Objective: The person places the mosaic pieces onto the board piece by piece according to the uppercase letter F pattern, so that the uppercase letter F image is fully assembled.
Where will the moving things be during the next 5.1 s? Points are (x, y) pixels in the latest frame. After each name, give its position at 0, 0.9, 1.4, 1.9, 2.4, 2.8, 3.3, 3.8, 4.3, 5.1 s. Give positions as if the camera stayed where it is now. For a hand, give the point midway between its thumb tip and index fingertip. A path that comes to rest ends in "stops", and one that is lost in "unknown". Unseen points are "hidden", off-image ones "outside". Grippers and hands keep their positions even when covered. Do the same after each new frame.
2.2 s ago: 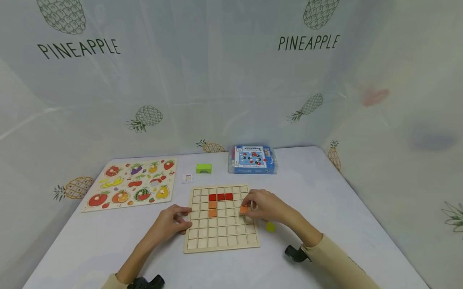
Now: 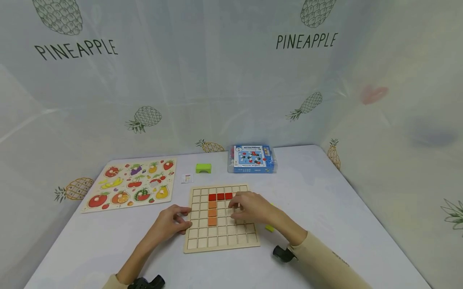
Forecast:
orange square mosaic tile: hidden (266, 216) (265, 214) (265, 212) (256, 211) (240, 214) (221, 224) (213, 230) stops
right hand: (231, 216) (267, 219) (267, 219) (269, 217) (259, 216) (242, 219) (222, 229) (215, 234) (213, 235) (243, 214)

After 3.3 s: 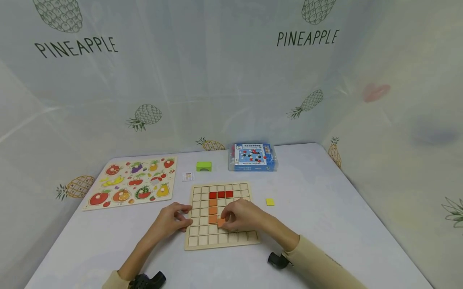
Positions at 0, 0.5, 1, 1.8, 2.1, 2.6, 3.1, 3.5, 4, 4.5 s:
orange square mosaic tile: (221, 222) (214, 228) stops
yellow square mosaic tile: (270, 201) (270, 201) (270, 201) (270, 201) (270, 201) (270, 202) (269, 203) (268, 200) (252, 202) (228, 207)
right hand: (223, 227) (215, 232) (214, 233) (243, 213) (264, 206) (271, 206) (272, 207) (270, 205) (253, 206) (228, 210)

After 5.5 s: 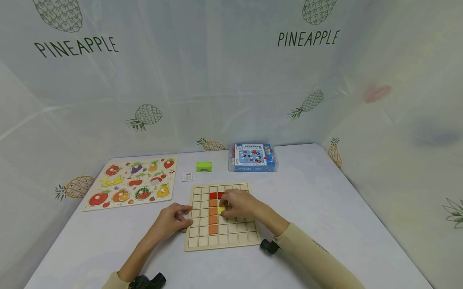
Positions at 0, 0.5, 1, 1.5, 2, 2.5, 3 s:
yellow square mosaic tile: (271, 225) (271, 225) (271, 225) (271, 223) (270, 222) (262, 212) (243, 207)
right hand: (222, 214) (238, 210) (267, 221) (273, 229) (274, 228) (265, 216) (244, 212)

